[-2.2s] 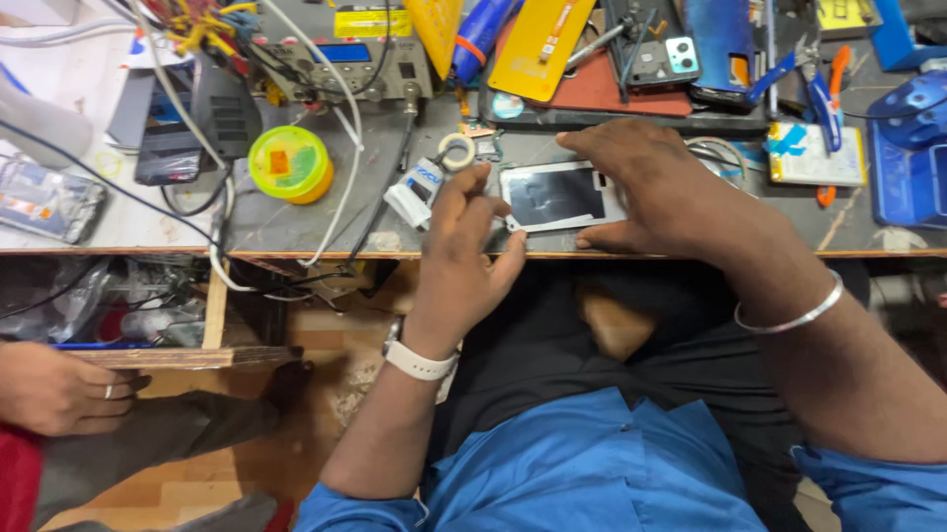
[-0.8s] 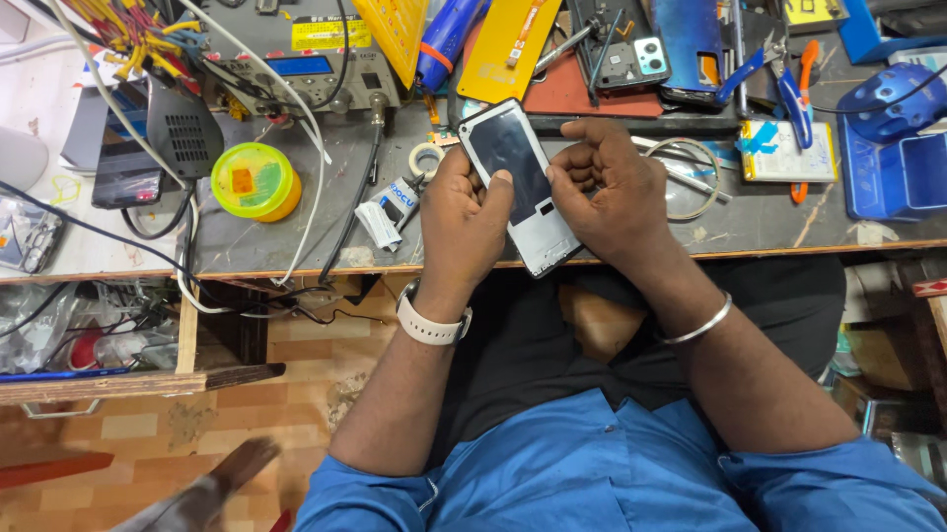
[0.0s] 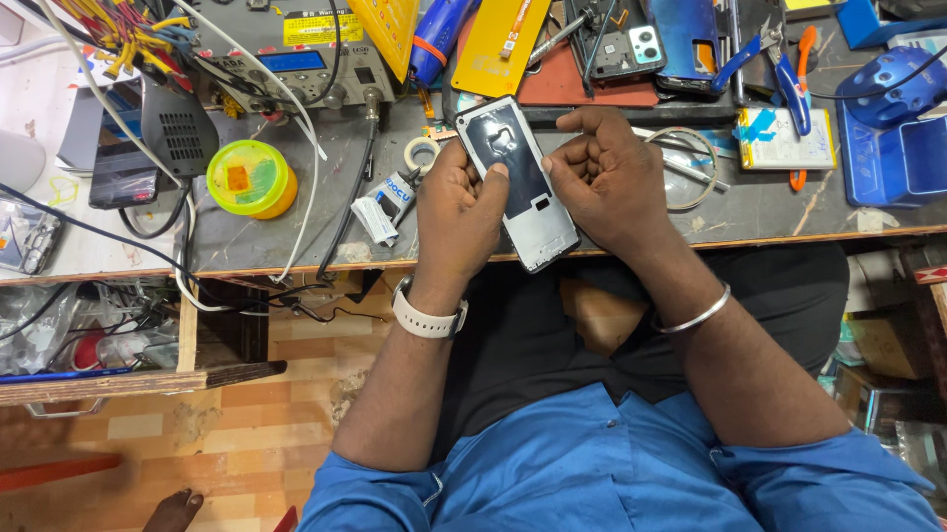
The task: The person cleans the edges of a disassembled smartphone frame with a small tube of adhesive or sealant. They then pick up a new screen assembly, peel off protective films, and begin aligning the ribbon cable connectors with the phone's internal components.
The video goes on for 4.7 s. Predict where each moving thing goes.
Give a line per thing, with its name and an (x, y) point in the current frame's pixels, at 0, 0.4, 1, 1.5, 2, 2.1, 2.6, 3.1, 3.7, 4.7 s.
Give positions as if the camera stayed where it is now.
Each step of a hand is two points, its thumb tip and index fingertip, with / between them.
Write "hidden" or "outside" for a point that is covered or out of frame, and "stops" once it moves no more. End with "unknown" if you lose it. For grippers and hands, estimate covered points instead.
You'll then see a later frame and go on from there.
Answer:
silver and black phone frame: (516, 183) (516, 185) (518, 183) (521, 192) (522, 197) (521, 198) (526, 227) stops
thin white tape backing strip: hidden hidden hidden hidden (594, 105) (631, 88) (614, 95) (596, 102) stops
left hand: (502, 168)/(503, 144) (501, 168)/(503, 144) (502, 167)/(505, 144) (506, 172)/(512, 148) (504, 178)/(512, 149) (505, 176)/(514, 150) (522, 198)/(539, 174) (522, 204)/(542, 176) (521, 202)/(541, 174) (521, 200)/(538, 183)
right hand: (549, 162)/(568, 126) (546, 166)/(565, 127) (551, 159)/(561, 133) (659, 129)/(662, 104) (613, 111)/(626, 121) (634, 115)/(643, 97) (573, 151)/(585, 107) (572, 161)/(580, 119) (568, 163)/(575, 146) (574, 179)/(562, 161)

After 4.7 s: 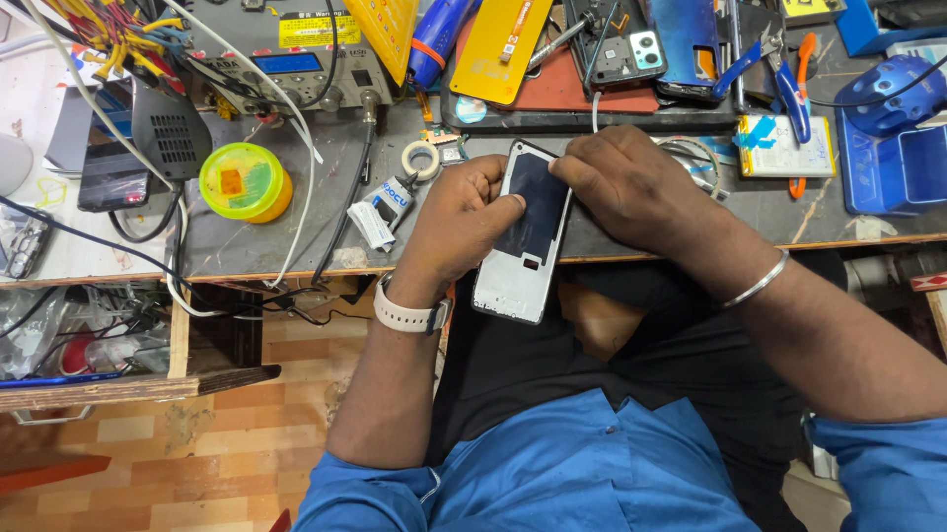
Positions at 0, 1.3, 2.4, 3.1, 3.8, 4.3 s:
right hand: (572, 184)/(560, 166) (571, 162)/(571, 142) (577, 169)/(576, 132) (585, 171)/(583, 135) stops

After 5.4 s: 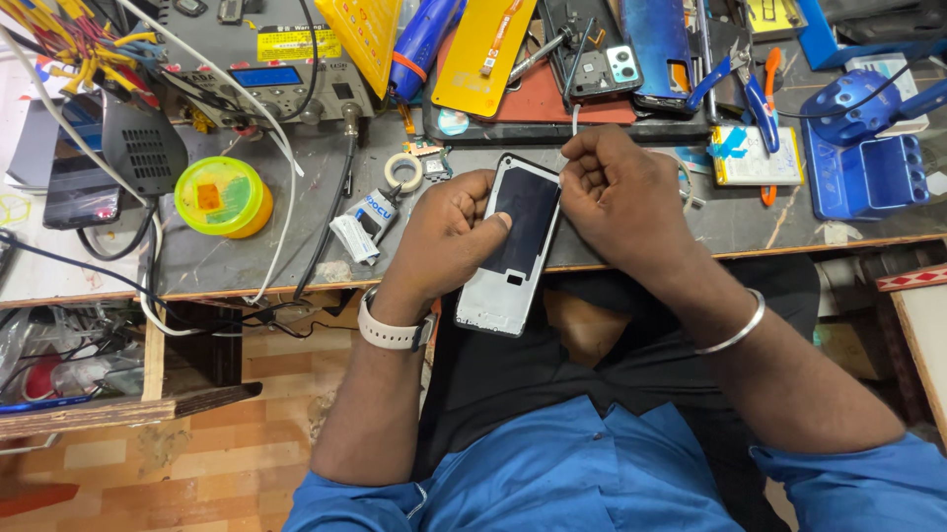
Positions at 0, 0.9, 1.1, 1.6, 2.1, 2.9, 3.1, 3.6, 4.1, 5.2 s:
silver and black phone frame: (509, 244) (518, 239) (520, 240) (525, 235) (520, 226) (518, 210) stops
left hand: (506, 221)/(528, 193) (514, 220)/(518, 200) (516, 217)/(522, 201) (520, 213)/(523, 196) (507, 203)/(522, 172) (487, 190)/(508, 162) (495, 190)/(515, 162) (497, 192)/(515, 164) (495, 195)/(516, 168) (496, 193)/(515, 174)
right hand: (565, 175)/(572, 155) (564, 173)/(571, 117) (572, 153)/(574, 103) (575, 158)/(576, 106) (622, 123)/(628, 122) (516, 222)/(520, 204) (511, 222)/(517, 206) (512, 229)/(520, 209) (511, 214)/(518, 202) (514, 237)/(516, 205)

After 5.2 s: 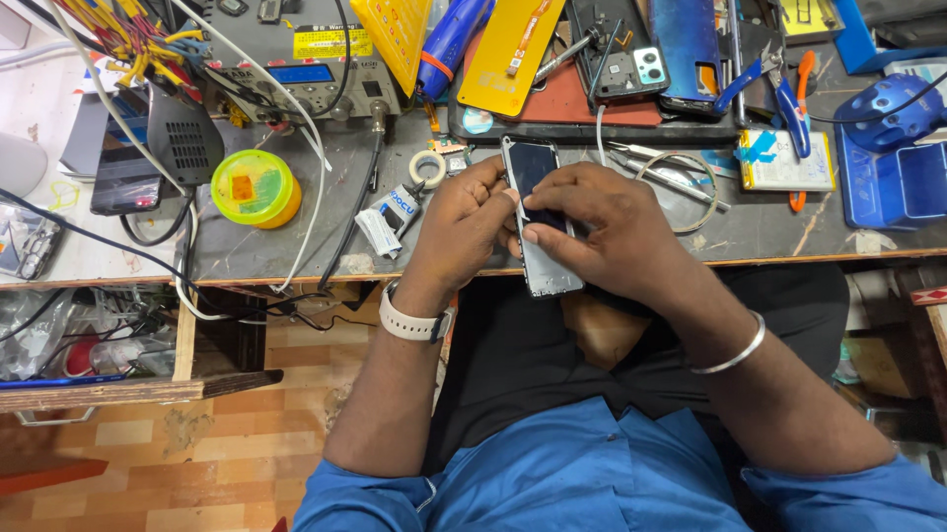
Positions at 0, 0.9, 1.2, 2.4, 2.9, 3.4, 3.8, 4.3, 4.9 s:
silver and black phone frame: (542, 216) (540, 198) (528, 194) (541, 197) (544, 188) (538, 196) (538, 202) (546, 207) (547, 212)
white and blue glue tube: (388, 220) (388, 220) (388, 220) hidden (616, 144) (652, 180) (657, 182) (648, 187) (568, 153)
thin white tape backing strip: (521, 214) (743, 116) (722, 133) stops
left hand: (517, 192)/(536, 174) (505, 186)/(520, 155) (495, 185)/(504, 158) (514, 184)/(524, 154) (504, 188)/(510, 155) (501, 193)/(505, 156) (502, 197)/(511, 160) (507, 199)/(517, 162) (511, 203)/(521, 164)
right hand: (533, 236)/(536, 204) (800, 135)/(779, 120) (788, 139)/(791, 139) (357, 238)/(361, 238) (586, 213)/(610, 189) (641, 208)/(634, 203) (649, 213)/(639, 199) (649, 223)/(666, 201) (578, 169)/(591, 143)

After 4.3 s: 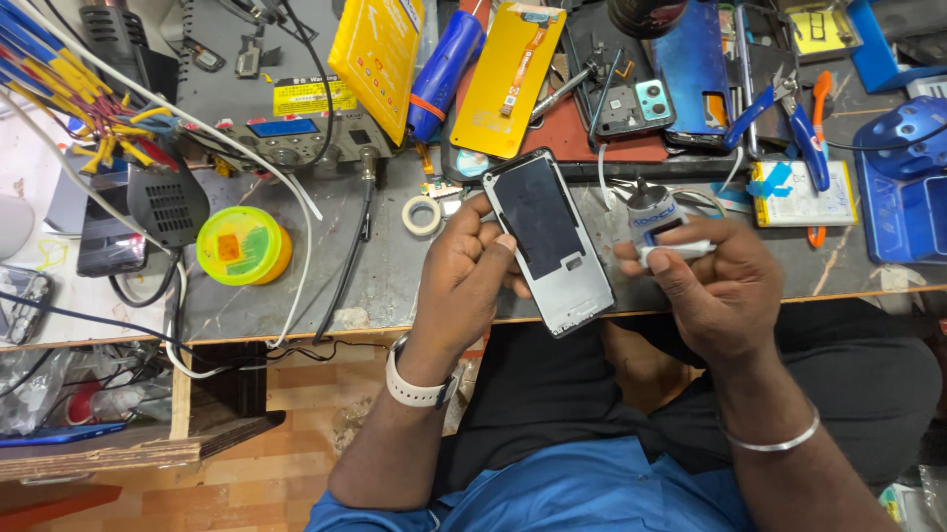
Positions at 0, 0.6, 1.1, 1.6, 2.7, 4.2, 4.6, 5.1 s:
silver and black phone frame: (549, 242) (551, 248) (550, 256) (549, 257) (544, 258) (545, 216) stops
white and blue glue tube: (656, 222) (570, 187) (555, 189) (549, 192) (554, 185) (564, 237) (545, 259) (541, 258)
left hand: (508, 236)/(517, 195) (512, 240)/(521, 198) (513, 244)/(522, 200) (514, 246)/(522, 202) (509, 244)/(518, 202) (509, 296)/(511, 193) stops
right hand: (658, 259)/(675, 237) (581, 204)/(594, 178) (562, 198)/(579, 181) (558, 200)/(572, 186) (563, 196)/(576, 180) (570, 248)/(574, 218) (553, 263)/(559, 240) (551, 261)/(554, 240)

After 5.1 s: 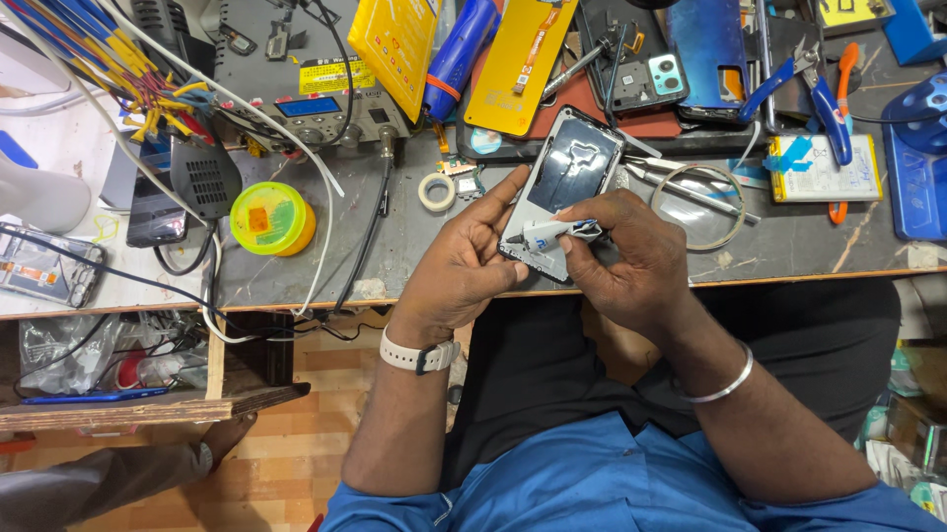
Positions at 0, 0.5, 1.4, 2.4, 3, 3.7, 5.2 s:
silver and black phone frame: (561, 195) (561, 195) (562, 195) (563, 195) (565, 199) (568, 200) (540, 246)
white and blue glue tube: (553, 235) (554, 235) (562, 223) (577, 200) (586, 191) (594, 185) (660, 167)
left hand: (525, 275)/(531, 171) (523, 276)/(534, 171) (524, 275)/(533, 174) (520, 278)/(529, 175) (522, 280)/(534, 176) (520, 281)/(534, 179) (489, 300)/(510, 216)
right hand: (563, 238)/(566, 217) (563, 239)/(567, 221) (573, 228)/(578, 205) (586, 206)/(595, 186) (594, 196)/(604, 177) (600, 192)/(609, 174) (657, 191)/(677, 161)

